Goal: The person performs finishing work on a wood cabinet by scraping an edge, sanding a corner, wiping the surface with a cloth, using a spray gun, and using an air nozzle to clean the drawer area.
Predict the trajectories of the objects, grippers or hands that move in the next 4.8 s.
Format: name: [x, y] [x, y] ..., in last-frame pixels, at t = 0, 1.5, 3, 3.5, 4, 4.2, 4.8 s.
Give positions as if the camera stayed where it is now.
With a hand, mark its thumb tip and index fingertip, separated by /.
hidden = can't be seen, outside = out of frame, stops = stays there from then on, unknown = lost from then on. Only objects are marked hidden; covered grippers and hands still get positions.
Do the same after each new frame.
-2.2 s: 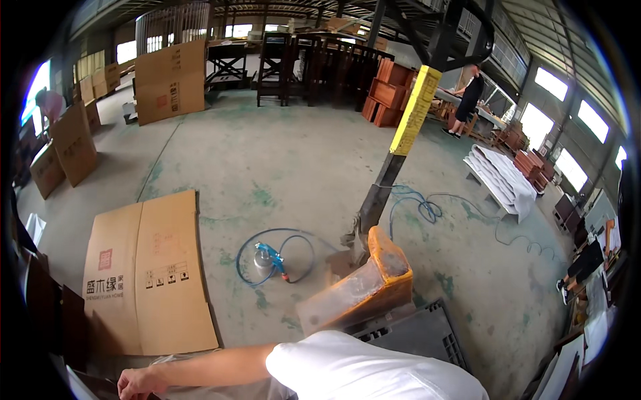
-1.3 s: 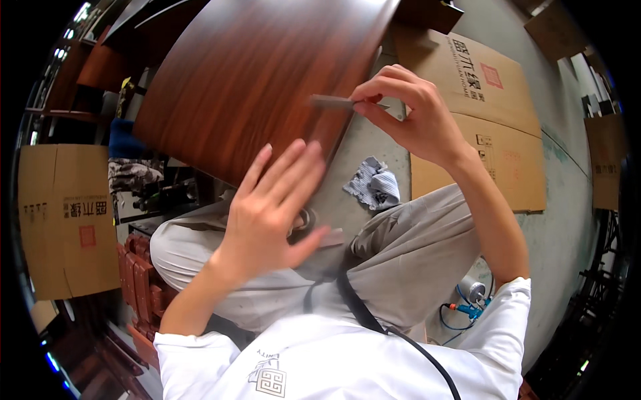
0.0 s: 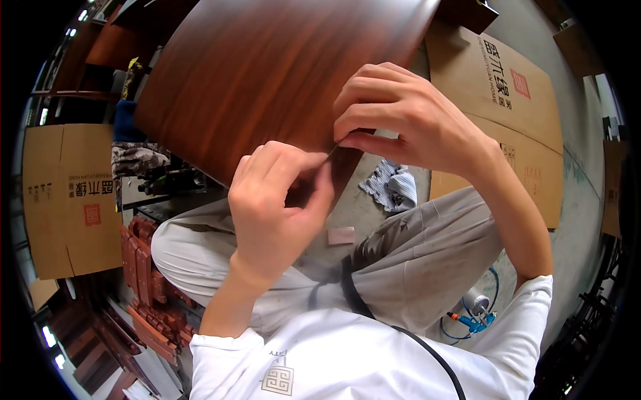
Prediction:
thin metal scraper blade: [333, 152] [348, 171] [344, 157] [368, 139] [343, 161] [344, 163] [351, 156]
left hand: [316, 169]/[316, 161] [319, 187]/[337, 172] [319, 176]/[332, 158] [330, 252]/[331, 218] [316, 177]/[329, 161] [318, 183]/[332, 167] [319, 174]/[340, 158]
right hand: [352, 144]/[352, 133] [369, 170]/[367, 164] [364, 159]/[359, 144] [397, 138]/[394, 127] [365, 160]/[354, 144] [370, 165]/[357, 146] [374, 160]/[368, 145]

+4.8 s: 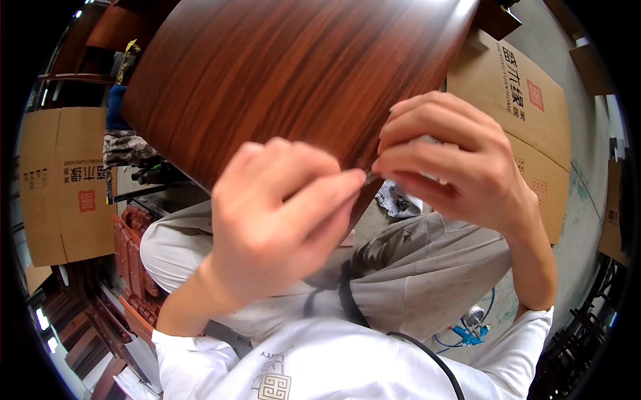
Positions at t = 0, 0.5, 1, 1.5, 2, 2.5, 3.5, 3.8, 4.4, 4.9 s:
thin metal scraper blade: [370, 175] [366, 179] [362, 186] [364, 185] [359, 171] [364, 181] [490, 177] [479, 217] [488, 222] [354, 172]
left hand: [330, 191]/[357, 178] [322, 190]/[352, 178] [319, 197]/[346, 183] [340, 200]/[351, 188] [330, 187]/[342, 174] [330, 193]/[348, 180] [344, 270]/[348, 206] [322, 233]/[331, 203] [309, 249]/[343, 188] [324, 204]/[314, 165]
right hand: [394, 180]/[392, 164] [391, 176]/[388, 164] [389, 180]/[383, 163] [388, 185]/[381, 165] [386, 177]/[377, 154] [389, 185]/[384, 163] [484, 193]/[491, 180] [475, 239]/[470, 231] [487, 244]/[485, 227] [390, 165]/[385, 149]

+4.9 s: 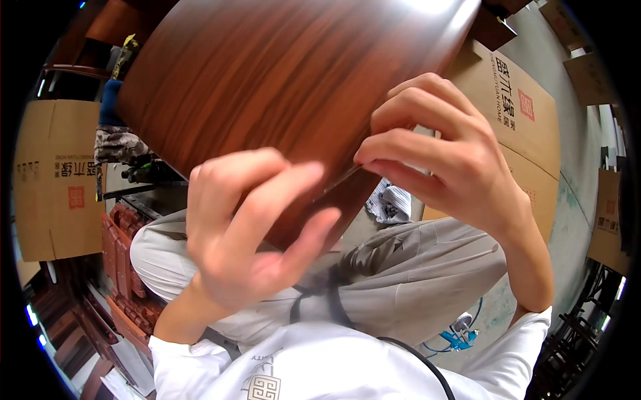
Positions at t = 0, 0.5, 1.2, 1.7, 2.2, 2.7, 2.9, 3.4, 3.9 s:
thin metal scraper blade: [346, 176] [354, 174] [352, 178] [355, 187] [352, 188] [363, 161] [359, 176] [357, 176] [354, 184]
left hand: [314, 207]/[307, 168] [319, 190]/[340, 171] [313, 195]/[334, 180] [317, 205]/[344, 185] [316, 206]/[338, 189] [317, 168]/[347, 153] [314, 183]/[343, 171] [312, 184]/[340, 172] [308, 191]/[336, 180]
right hand: [381, 171]/[377, 154] [372, 175]/[368, 152] [386, 181]/[373, 156] [384, 192]/[374, 170] [380, 189]/[370, 172] [390, 165]/[381, 151] [388, 176]/[378, 164] [384, 171]/[377, 160] [381, 185]/[373, 174]

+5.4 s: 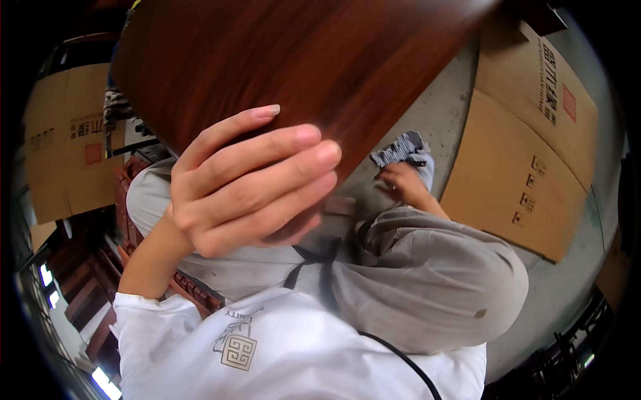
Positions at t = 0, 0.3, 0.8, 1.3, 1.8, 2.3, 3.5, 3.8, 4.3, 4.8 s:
small pinkish-brown sandpaper piece: [340, 205] [372, 188] [427, 159] hidden [214, 373] [291, 198] [270, 173] hidden hidden hidden
left hand: [304, 204]/[319, 174] [296, 212]/[311, 162] [313, 206]/[337, 142] [471, 308]/[492, 272] [286, 203]/[291, 165] [284, 216]/[302, 169] [281, 217]/[302, 168] [325, 217]/[367, 143] [318, 191]/[350, 146] [266, 64]/[295, 7]
right hand: [381, 189]/[380, 180] [342, 209]/[337, 200] [431, 163]/[421, 149] [503, 307]/[551, 245] [396, 251]/[390, 210] [394, 196]/[370, 148] [441, 186]/[419, 147] [499, 158]/[482, 117] [475, 118]/[477, 78] [438, 132]/[441, 139]

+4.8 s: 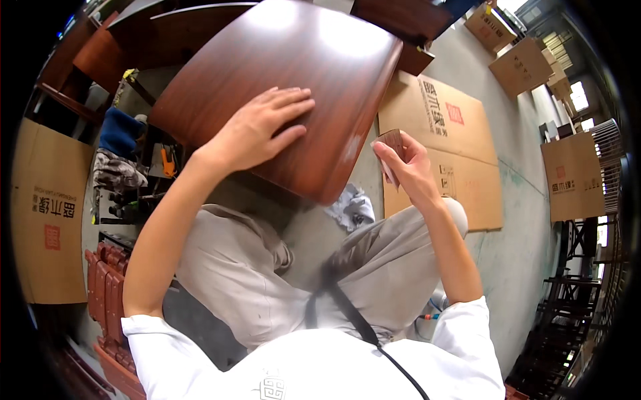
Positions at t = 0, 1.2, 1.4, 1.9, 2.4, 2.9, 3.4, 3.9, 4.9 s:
small pinkish-brown sandpaper piece: [391, 152] [353, 109] [348, 113] [364, 119] [358, 109] [346, 118] [349, 117] [357, 131] [356, 121]
right hand: [377, 147]/[378, 152] [353, 140]/[360, 144] [351, 145]/[357, 151] [362, 142]/[367, 149] [354, 155]/[361, 159] [348, 151]/[359, 157] [353, 162]/[361, 167] [351, 175]/[362, 180] [351, 163]/[362, 165]

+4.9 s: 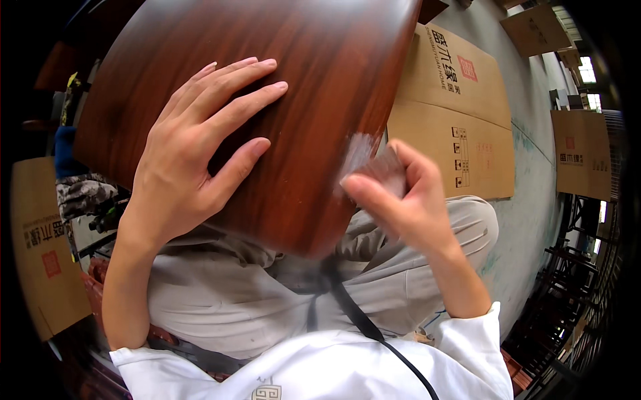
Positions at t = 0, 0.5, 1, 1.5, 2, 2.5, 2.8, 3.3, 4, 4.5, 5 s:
thin metal scraper blade: hidden hidden hidden [354, 159] [395, 145] [451, 128] [334, 190] [330, 173] [341, 182] [343, 176] [347, 177]
small pinkish-brown sandpaper piece: [381, 175] [367, 158] [419, 151] [380, 192] [356, 209] stops
left hand: [255, 139]/[281, 85] [253, 138]/[282, 83] [253, 138]/[279, 85] [268, 152]/[294, 87] [321, 298]/[330, 238] [328, 331]/[319, 300] [336, 217]/[318, 174] [307, 201]/[326, 174] [312, 212]/[334, 186] [316, 207]/[341, 182] [322, 211]/[345, 186]
right hand: [354, 173]/[370, 170] [358, 167]/[368, 160] [373, 158]/[392, 163] [351, 195]/[359, 184] [348, 177]/[345, 174] [468, 129]/[468, 121] [365, 165]/[363, 155] [356, 158]/[352, 147] [367, 173]/[363, 155] [371, 169]/[366, 153] [381, 174]/[371, 160]

